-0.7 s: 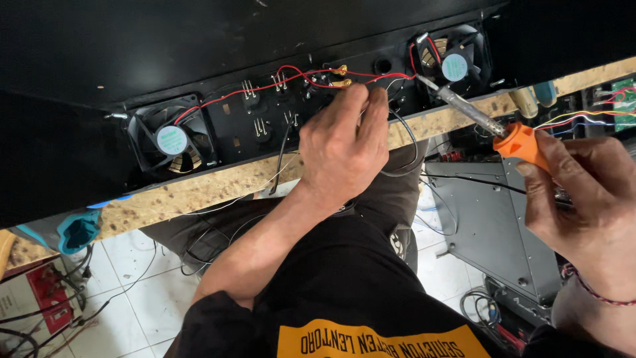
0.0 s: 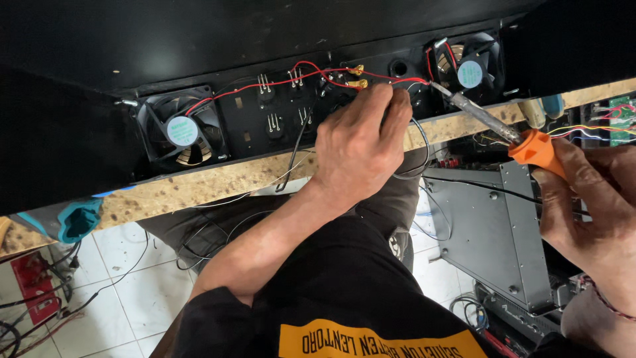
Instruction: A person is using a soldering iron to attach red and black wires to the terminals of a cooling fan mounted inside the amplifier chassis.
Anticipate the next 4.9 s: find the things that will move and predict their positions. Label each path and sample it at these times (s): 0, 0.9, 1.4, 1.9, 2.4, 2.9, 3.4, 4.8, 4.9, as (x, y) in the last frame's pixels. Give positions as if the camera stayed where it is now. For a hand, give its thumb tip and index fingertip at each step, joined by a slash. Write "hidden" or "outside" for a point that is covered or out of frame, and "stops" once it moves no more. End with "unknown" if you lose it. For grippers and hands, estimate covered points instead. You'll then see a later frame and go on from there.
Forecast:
thin silver solder wire: (290, 171) (291, 169) (291, 166) (291, 165) (293, 162) (294, 161) (293, 162) (295, 153) (295, 154)
left hand: (388, 93)/(398, 102) (390, 97)/(401, 103) (390, 99)/(401, 104) (395, 98)/(402, 109) (399, 99)/(407, 108) (397, 100)/(407, 109) (400, 93)/(405, 116) (402, 100)/(410, 105) (403, 96)/(406, 104)
right hand: (549, 169)/(558, 138) (550, 174)/(562, 140) (549, 177)/(562, 140) (549, 177)/(560, 141) (549, 176)/(563, 144) (554, 172)/(565, 146) (547, 176)/(562, 149) (552, 173)/(568, 148) (554, 174)/(571, 149)

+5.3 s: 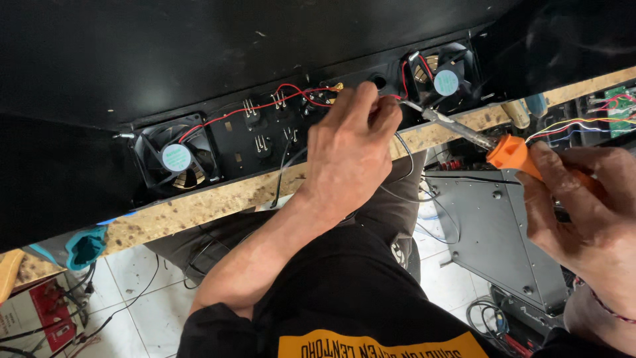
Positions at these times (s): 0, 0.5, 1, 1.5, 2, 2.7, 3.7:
orange-handled soldering iron: (510, 153) (513, 151) (521, 147) (515, 143) (514, 144) (520, 146) (532, 145)
thin silver solder wire: (277, 172) (266, 177) (271, 172) (269, 173) (265, 176) (264, 175) hidden
left hand: (371, 118)/(383, 111) (365, 119)/(383, 107) (373, 90)/(383, 98) (370, 87)/(380, 98) (369, 89)/(379, 97) (367, 86)/(377, 95) (368, 82)/(379, 91)
right hand: (527, 173)/(540, 150) (529, 172)/(542, 158) (540, 163)/(550, 141) (531, 165)/(543, 139) (530, 171)/(540, 138) (535, 170)/(550, 141) (550, 169)/(546, 159)

